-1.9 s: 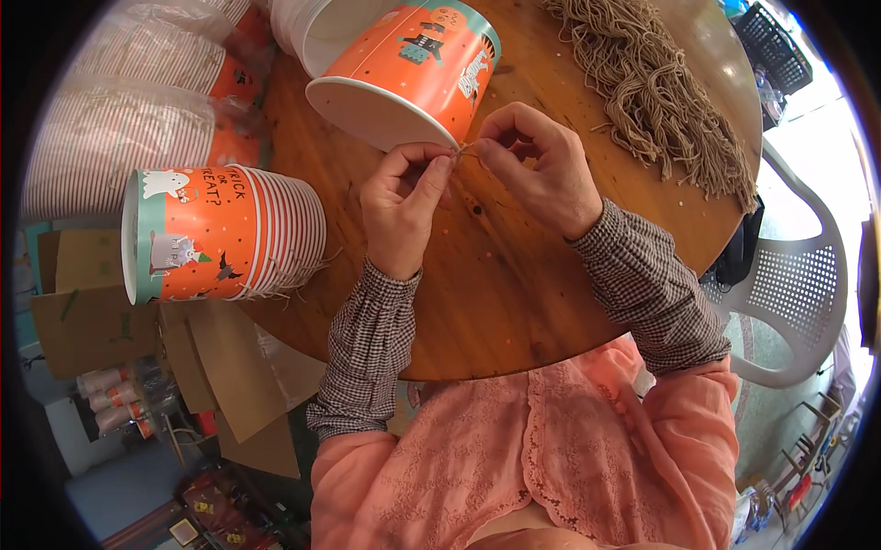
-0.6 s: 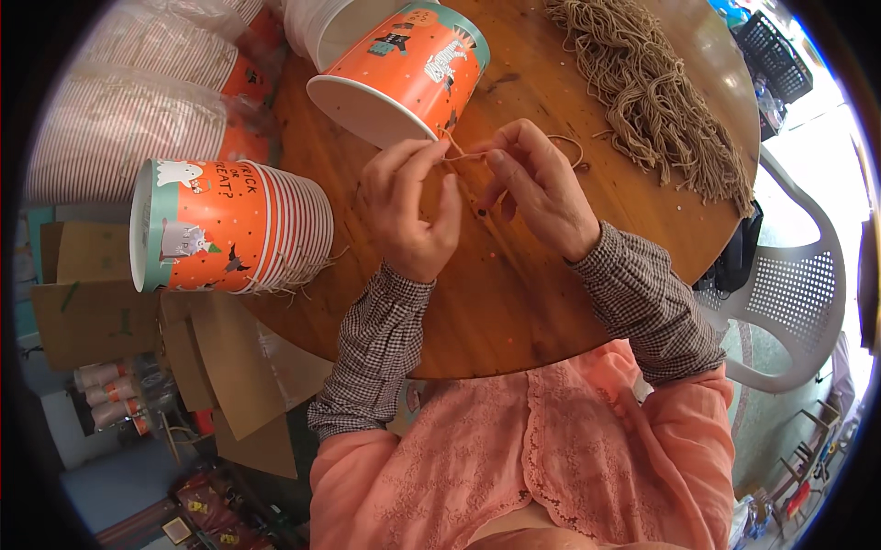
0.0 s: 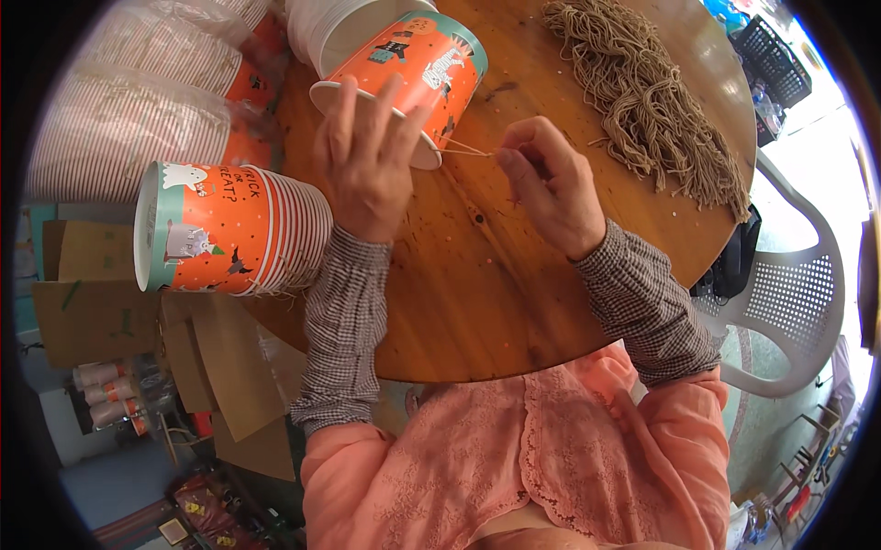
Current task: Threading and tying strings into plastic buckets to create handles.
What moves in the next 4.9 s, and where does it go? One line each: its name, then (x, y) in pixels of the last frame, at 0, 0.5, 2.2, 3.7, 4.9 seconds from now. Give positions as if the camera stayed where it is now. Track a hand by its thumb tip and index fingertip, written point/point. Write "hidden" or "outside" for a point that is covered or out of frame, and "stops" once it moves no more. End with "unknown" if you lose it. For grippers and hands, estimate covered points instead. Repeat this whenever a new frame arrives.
orange Halloween bucket: (406, 80) (461, 199) (462, 163) (490, 128) (513, 116)
piece of tan twine: (471, 151) (473, 57) (602, 43) (578, 157) (603, 129)
left hand: (407, 130)/(423, 107) (385, 119)/(395, 89) (401, 88)/(392, 81) (545, 286)/(552, 269) (545, 195)/(536, 172)
right hand: (505, 157)/(508, 149) (502, 24)/(500, 18) (694, 15)/(645, 3) (567, 292)/(570, 278) (667, 125)/(660, 122)

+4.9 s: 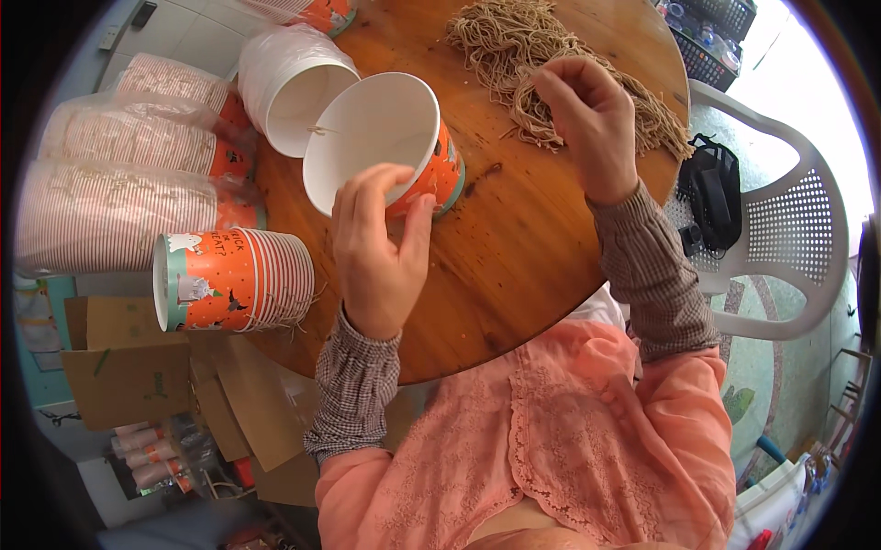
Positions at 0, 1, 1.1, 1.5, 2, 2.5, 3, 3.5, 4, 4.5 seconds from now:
orange Halloween bucket: (383, 142) (375, 194) (384, 174) (379, 160) (378, 165) (382, 152) (384, 150) (391, 150) (408, 149) (411, 151)
piece of tan twine: (475, 121) (447, 167) (444, 221) (416, 192) (399, 190) (381, 182) (389, 183) (387, 187) (405, 157) (409, 162)
left hand: (428, 194)/(410, 177) (422, 235)/(421, 215) (418, 235)/(416, 224) (430, 231)/(422, 227) (387, 196)/(382, 194) (354, 181)/(356, 169) (390, 186)/(389, 172) (373, 172)/(384, 164) (401, 189)/(413, 186) (402, 193)/(410, 191)
right hand: (533, 92)/(529, 92) (443, 226)/(449, 216) (454, 225)/(455, 213) (407, 159)/(398, 148) (397, 186)/(389, 181) (381, 180)/(388, 176) (389, 172)/(395, 165) (392, 186)/(382, 175) (430, 162)/(425, 148) (439, 179)/(439, 169)

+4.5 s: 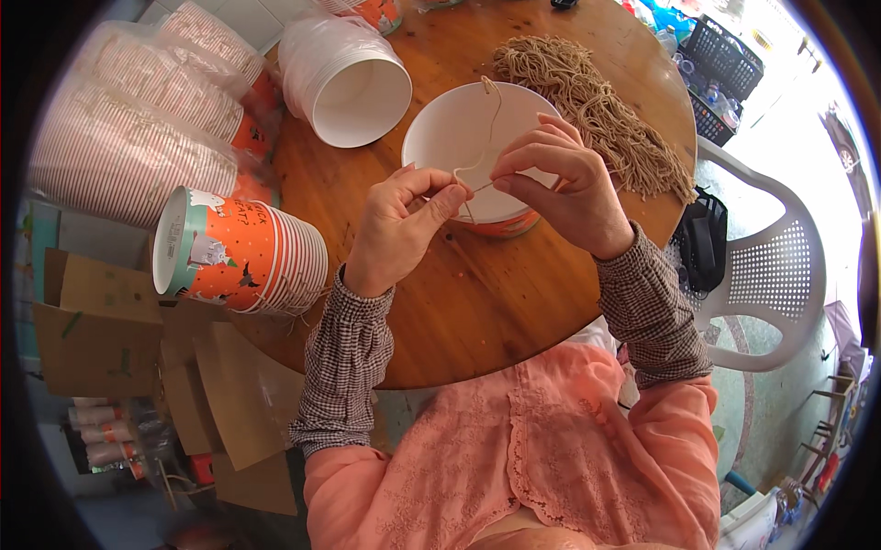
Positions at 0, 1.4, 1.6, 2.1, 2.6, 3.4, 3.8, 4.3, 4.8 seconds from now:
orange Halloween bucket: (480, 155) (491, 159) (494, 162) (491, 163) (487, 162) (475, 156) (468, 160) (468, 161) (475, 178)
piece of tan twine: (476, 165) (472, 183) (471, 188) (464, 185) (463, 190) (461, 191) (466, 187) (492, 113) (465, 195)
left hand: (463, 192)/(465, 193) (456, 192)/(468, 180) (454, 188)/(464, 178) (456, 184)/(454, 176) (453, 189)/(456, 183) (443, 194)/(453, 189) (452, 224)/(451, 219) (480, 196)/(471, 182) (460, 205)/(462, 208)
right hand: (505, 184)/(505, 177) (487, 181)/(477, 166) (487, 189)/(484, 180) (479, 195)/(479, 189) (477, 188)/(477, 178) (474, 190)/(474, 181) (477, 169)/(481, 160) (482, 169)/(486, 162) (486, 187)/(491, 176)

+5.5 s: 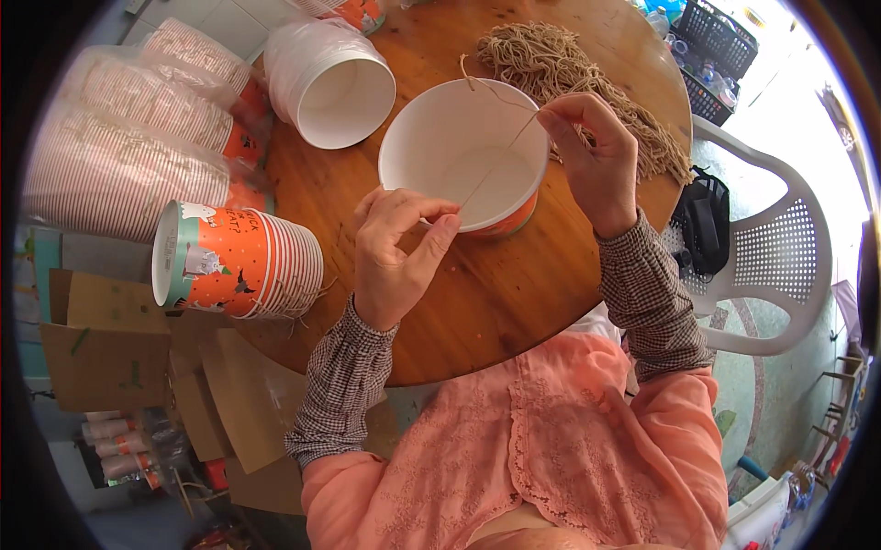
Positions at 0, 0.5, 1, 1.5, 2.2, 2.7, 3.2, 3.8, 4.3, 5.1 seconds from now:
orange Halloween bucket: (464, 157) (458, 156) (431, 178) (428, 180) (436, 151) (422, 173) (160, 184) (206, 259) stops
piece of tan twine: (519, 135) (523, 136) (478, 177) (466, 209) (531, 130) (531, 130) hidden hidden hidden hidden
left hand: (451, 218)/(451, 211) (436, 219)/(435, 222) (395, 238)/(394, 234) (414, 234)/(408, 202) (454, 232)/(448, 228) (445, 215)/(431, 214) (130, 281)/(135, 260) (214, 317)/(220, 310) (306, 293)/(309, 286) (324, 147)/(319, 153)
right hand: (546, 117)/(551, 115) (556, 119)/(556, 115) (520, 155)/(521, 145) (510, 194)/(510, 184) (534, 236)/(508, 206) (466, 288)/(440, 267) (495, 274)/(464, 247) (428, 228)/(409, 213) (416, 174)/(409, 164) (392, 95)/(404, 92)

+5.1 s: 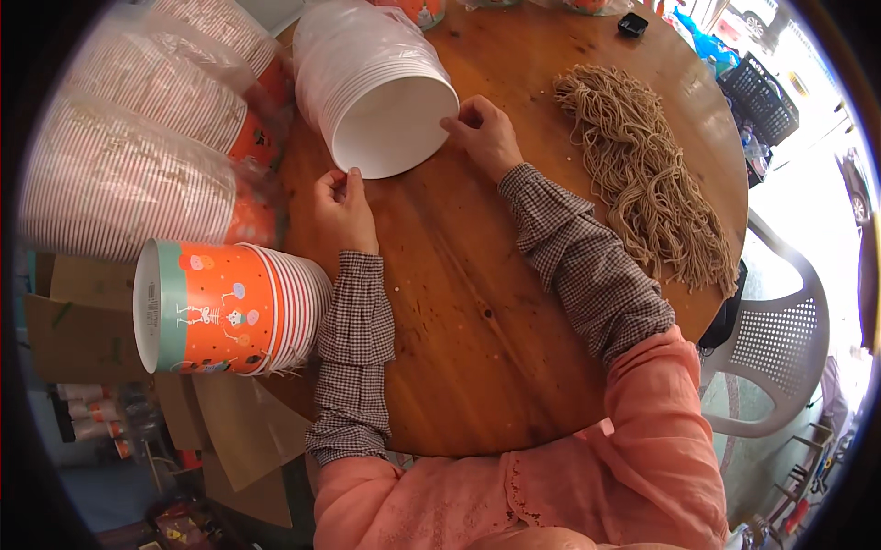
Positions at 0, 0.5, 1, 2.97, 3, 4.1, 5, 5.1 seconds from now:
orange Halloween bucket: (394, 125) (391, 121) (406, 145) (420, 167) stops
piece of tan twine: hidden hidden hidden (484, 271) (484, 271) (472, 290) (478, 286) (495, 284)
left hand: (356, 167)/(349, 172) (361, 171)/(359, 170) (377, 189)/(375, 189) (483, 267)/(481, 260) (484, 268)/(482, 260) (456, 257)/(459, 278) (468, 259)/(463, 254) (470, 252)/(464, 241)
right hand: (449, 120)/(462, 118) (454, 125)/(460, 120) (544, 148)/(543, 137) (483, 254)/(474, 250) (485, 252)/(476, 249) (484, 263)/(479, 268) (488, 259)/(489, 251) (497, 241)/(498, 232)

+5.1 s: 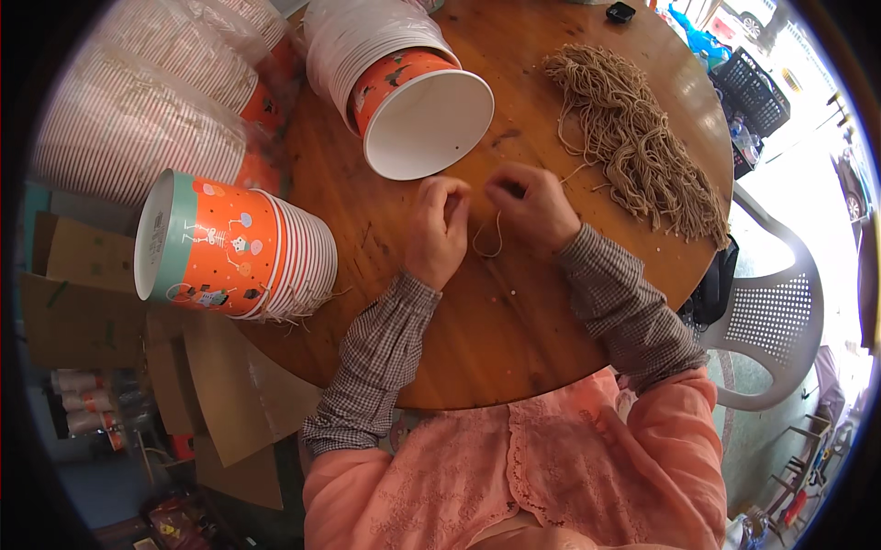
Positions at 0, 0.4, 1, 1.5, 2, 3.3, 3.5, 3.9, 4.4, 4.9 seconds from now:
orange Halloween bucket: (423, 115) (411, 121) (400, 141) (410, 130) (410, 133) (413, 139) (401, 132) stops
piece of tan twine: (493, 231) (537, 132) (504, 141) (538, 165) (537, 165) (535, 157) (568, 183) (522, 151) (509, 158) (509, 165)
left hand: (469, 199)/(464, 187) (470, 171)/(448, 138) (477, 183)/(463, 167) (437, 206)/(426, 190) (440, 213)/(432, 190) (485, 201)/(481, 196) (513, 201)/(513, 194) (511, 154)/(512, 149) (500, 155)/(509, 150) (499, 166)/(499, 155)
right hand: (495, 189)/(495, 182) (586, 91)/(587, 89) (494, 158)/(488, 162) (472, 198)/(472, 200) (469, 208)/(470, 206) (485, 173)/(483, 165) (482, 172)/(472, 156) (519, 159)/(517, 143) (512, 163)/(508, 154) (517, 159)/(517, 160)

